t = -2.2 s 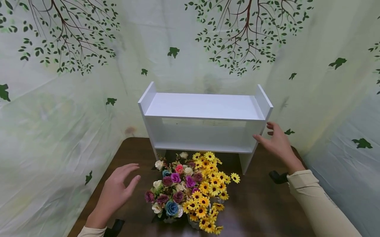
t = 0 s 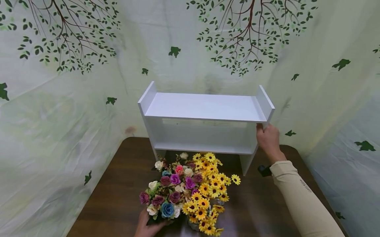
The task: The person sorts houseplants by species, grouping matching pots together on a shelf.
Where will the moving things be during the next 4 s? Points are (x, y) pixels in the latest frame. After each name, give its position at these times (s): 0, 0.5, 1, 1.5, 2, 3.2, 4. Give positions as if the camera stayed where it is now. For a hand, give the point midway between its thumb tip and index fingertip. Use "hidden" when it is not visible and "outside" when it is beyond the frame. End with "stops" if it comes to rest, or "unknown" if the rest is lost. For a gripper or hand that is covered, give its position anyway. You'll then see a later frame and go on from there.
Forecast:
white pot of burgundy, blue and cream roses: (162, 202) (151, 192) (150, 166) (162, 120) (181, 91) (224, 84) (244, 84)
left hand: (161, 207) (146, 200) (150, 172) (161, 129) (176, 101) (217, 91) (236, 92)

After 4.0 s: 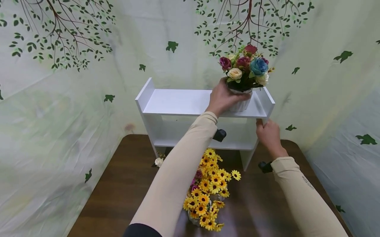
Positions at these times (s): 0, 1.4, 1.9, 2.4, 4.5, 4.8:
left hand: (235, 87) (215, 100) (170, 156) (155, 177) unknown

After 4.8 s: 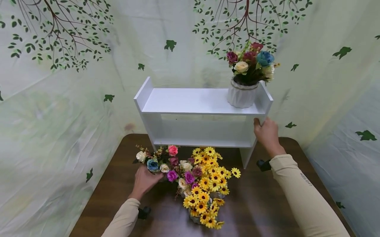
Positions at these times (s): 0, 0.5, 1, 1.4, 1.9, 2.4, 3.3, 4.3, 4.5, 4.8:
white pot of coral pink, blue and cream roses: (157, 164) (153, 146) (155, 129) (158, 102) (163, 67) (178, 68) (196, 76) (201, 77) stops
left hand: (154, 172) (147, 153) (151, 136) (153, 110) (160, 74) (173, 77) (189, 83) (193, 84) (190, 84) (181, 104)

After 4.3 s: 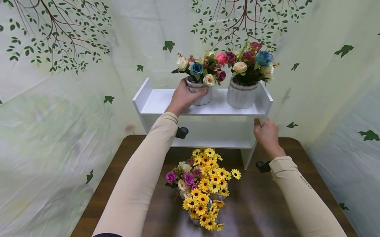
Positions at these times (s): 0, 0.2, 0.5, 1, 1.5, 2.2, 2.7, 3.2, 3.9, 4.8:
white pot of magenta and cream roses: (185, 180) (185, 180) (185, 180) (185, 180) (185, 180) (185, 180) (184, 181) (176, 178) (165, 174) (143, 154)
left hand: (192, 85) (188, 85) (179, 106) (157, 157) (158, 185) (176, 190) (181, 193) unknown

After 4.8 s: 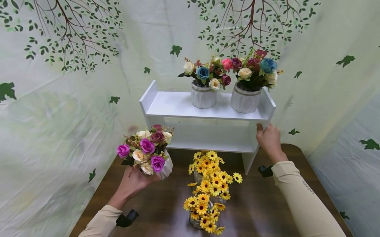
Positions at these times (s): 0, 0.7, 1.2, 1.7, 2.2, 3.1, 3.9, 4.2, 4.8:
white pot of magenta and cream roses: (149, 153) (140, 99) (146, 62) (157, 64) (166, 76) (166, 79) stops
left hand: (152, 166) (142, 113) (146, 79) (155, 78) (162, 91) (166, 95) (155, 102) (167, 147) (181, 195)

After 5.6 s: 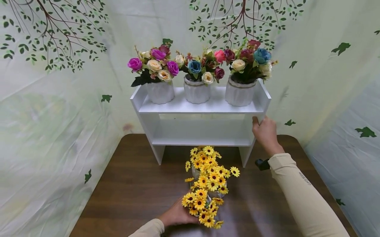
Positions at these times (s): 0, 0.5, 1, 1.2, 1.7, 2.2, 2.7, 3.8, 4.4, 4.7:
white pot of yellow daisies: (201, 207) (198, 200) (194, 181) (192, 168) (198, 148) (217, 133) (226, 131) (228, 128) (231, 127) (231, 126)
left hand: (197, 205) (195, 203) (191, 185) (191, 174) (199, 156) (215, 141) (224, 135) (223, 125) (227, 124) (221, 125)

